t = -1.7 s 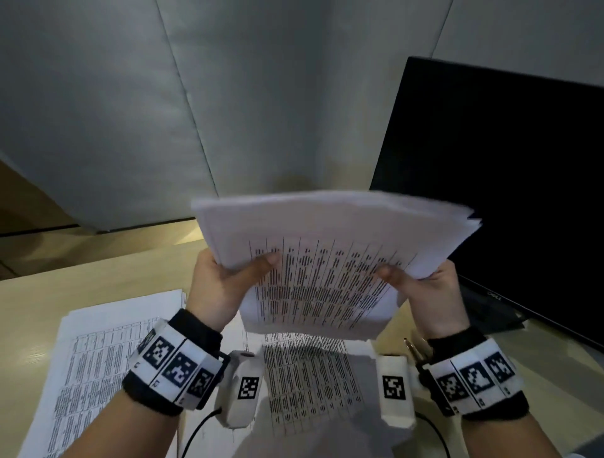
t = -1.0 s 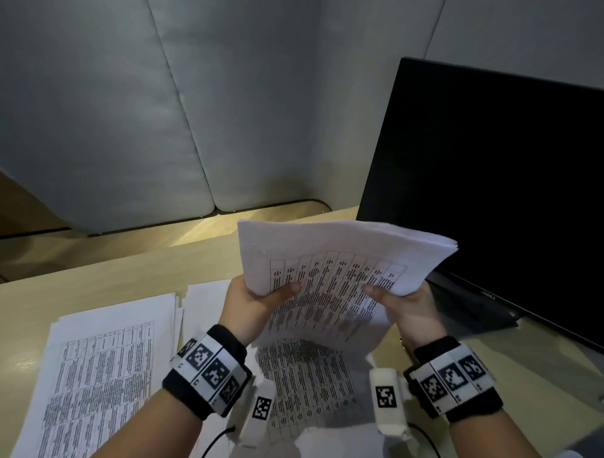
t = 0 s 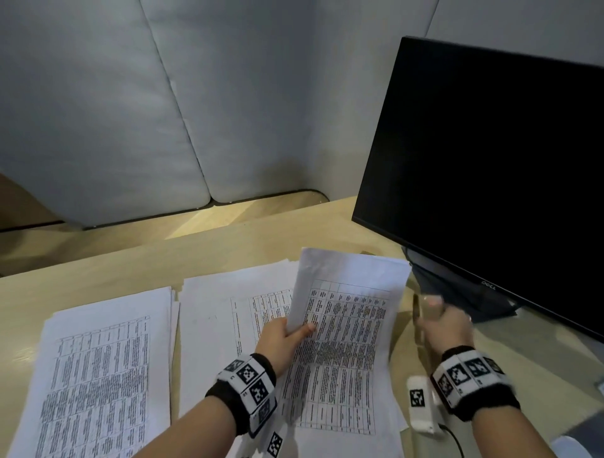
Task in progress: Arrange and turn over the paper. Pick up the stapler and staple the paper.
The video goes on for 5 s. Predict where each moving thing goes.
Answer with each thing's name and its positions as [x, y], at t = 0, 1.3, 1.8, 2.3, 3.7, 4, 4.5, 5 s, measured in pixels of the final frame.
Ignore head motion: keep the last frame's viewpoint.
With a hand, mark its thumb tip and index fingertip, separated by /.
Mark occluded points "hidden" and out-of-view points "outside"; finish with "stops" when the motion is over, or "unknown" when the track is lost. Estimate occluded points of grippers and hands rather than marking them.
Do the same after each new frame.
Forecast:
beige stapler: [431, 316] [419, 257] [415, 341] [423, 347] stops
thick set of printed sheets: [340, 351] [340, 367] [324, 356] [161, 367] [92, 395] stops
thin set of printed sheets: [250, 326] [250, 326] [250, 326] [250, 326] [250, 326] [257, 333] [268, 318] [259, 309]
left hand: [315, 321]/[307, 336] [306, 339]/[305, 347] [287, 326]/[282, 336] [126, 338]/[118, 339] [244, 324]/[221, 308] [254, 324]/[232, 313] [255, 317]/[254, 306] [254, 295]/[213, 248]
right hand: [418, 313]/[432, 317] [418, 231]/[426, 243] [413, 325]/[423, 335] [216, 342]/[224, 292] [333, 311]/[357, 303] [328, 319]/[350, 302] [328, 310]/[351, 292] [337, 274]/[334, 275]

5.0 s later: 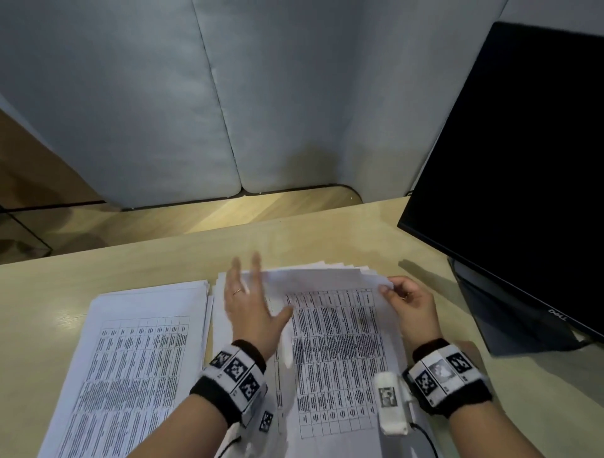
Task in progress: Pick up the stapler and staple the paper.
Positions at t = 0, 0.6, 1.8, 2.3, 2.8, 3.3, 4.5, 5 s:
beige stapler: [472, 359] [463, 364] [362, 320] [363, 321] [362, 336] [379, 333] hidden outside
thin set of printed sheets: [335, 354] [407, 429] outside outside outside hidden [405, 431] [405, 429]
left hand: [292, 301]/[254, 249] [332, 300]/[328, 301] [339, 298]/[334, 313] [341, 306]/[337, 325] [345, 315]/[331, 330] [356, 330]/[352, 335] [295, 324]/[294, 321] unknown
right hand: [381, 287]/[379, 288] [450, 340]/[470, 335] [342, 319]/[364, 310] [338, 317]/[363, 312] [343, 339]/[368, 332] [349, 326]/[369, 322] unknown

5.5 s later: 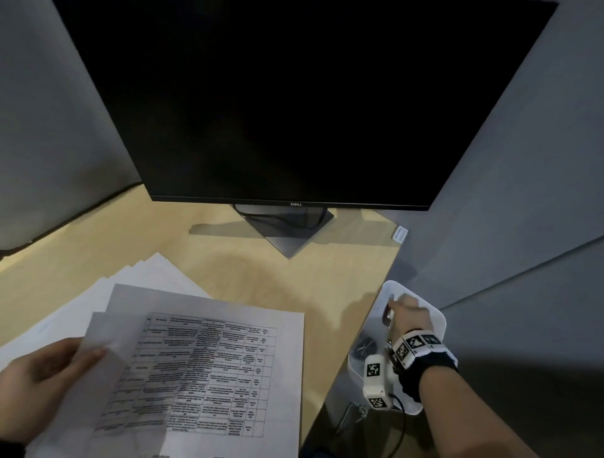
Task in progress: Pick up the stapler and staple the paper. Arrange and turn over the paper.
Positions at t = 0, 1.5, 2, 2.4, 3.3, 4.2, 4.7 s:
beige stapler: [391, 316] [290, 288] hidden hidden hidden [76, 155] [97, 160]
thin set of printed sheets: [189, 376] [148, 390] [110, 335] [58, 297] [102, 279] [142, 271] [154, 280]
left hand: [86, 364]/[87, 358] [108, 327]/[110, 319] [41, 328]/outside [14, 309]/outside [74, 295]/[70, 289] [124, 285]/[128, 301] [132, 312]/[148, 304]
right hand: [388, 301]/[397, 311] [147, 316]/[150, 312] [154, 273]/[161, 264] [156, 250]/[155, 234] [234, 248]/[241, 240] [5, 92]/[80, 116] [29, 95]/[99, 134]

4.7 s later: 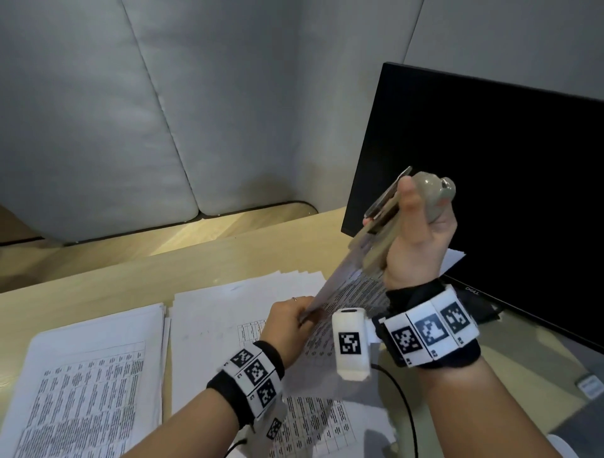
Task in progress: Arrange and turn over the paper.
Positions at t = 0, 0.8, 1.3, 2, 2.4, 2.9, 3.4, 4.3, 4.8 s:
beige stapler: [401, 217] [410, 355] [417, 357] stops
thin set of printed sheets: [344, 302] [313, 324] [149, 357] [96, 419] [75, 413] stops
thin set of printed sheets: [311, 415] [311, 415] [311, 415] [311, 415] [311, 415] [311, 415] [232, 350] [248, 371] [285, 390]
left hand: [312, 316]/[325, 317] [274, 315]/[275, 325] [100, 337]/[99, 341] [64, 402]/[4, 376] [217, 339]/[192, 321] [246, 339]/[210, 326] [234, 337]/[228, 321] [283, 306]/[277, 292] [291, 303]/[292, 304]
right hand: [404, 173]/[398, 196] [405, 342]/[420, 336] [215, 343]/[216, 306] [154, 382]/[173, 336] [313, 323]/[336, 309] [300, 330]/[333, 310] [319, 302]/[324, 290] [325, 310]/[337, 308] [347, 304]/[350, 302]

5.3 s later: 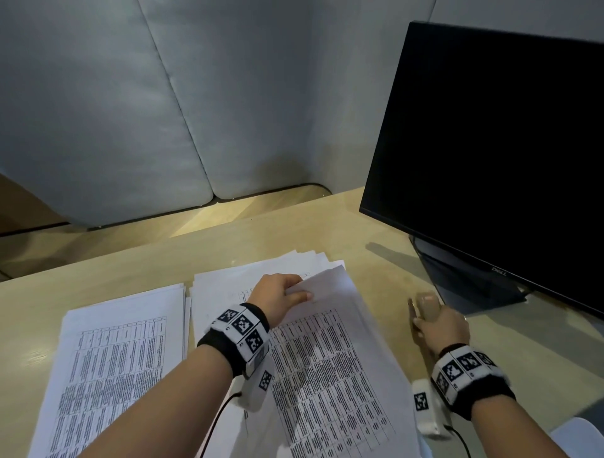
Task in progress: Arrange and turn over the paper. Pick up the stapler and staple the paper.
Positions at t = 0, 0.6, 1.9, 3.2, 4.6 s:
beige stapler: [428, 312] [340, 310] [335, 308] [333, 312] [328, 315]
thin set of printed sheets: [326, 378] [315, 373] [312, 380] [314, 383] [318, 387]
left hand: [312, 292]/[307, 299] [312, 295]/[287, 283] [316, 291]/[307, 306] [314, 306]/[296, 320] [314, 302]/[306, 317]
right hand: [417, 318]/[430, 319] [321, 323]/[332, 300] [322, 311]/[337, 301] [313, 318]/[330, 311] [314, 320]/[333, 316]

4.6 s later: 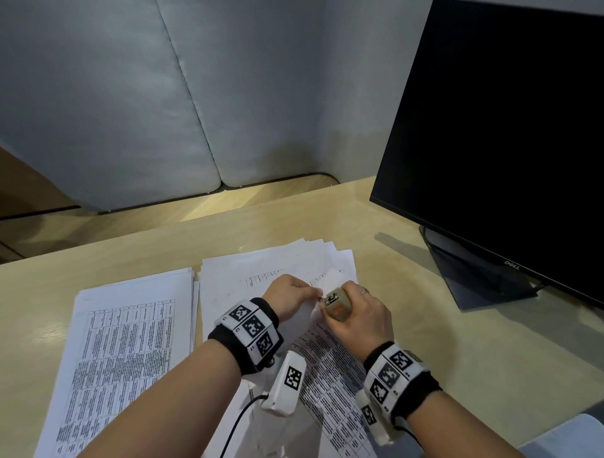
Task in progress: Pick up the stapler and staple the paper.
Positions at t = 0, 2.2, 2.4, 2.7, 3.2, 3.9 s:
beige stapler: [336, 303] hidden [586, 411] [478, 332] [488, 346] [488, 346]
thin set of printed sheets: [326, 373] hidden [317, 366] [347, 375] [341, 360] [341, 352]
right hand: [322, 308]/[340, 304] outside [568, 389]/[582, 411] [482, 331]/[482, 332] [357, 299]/[355, 277] [351, 308]/[348, 283]

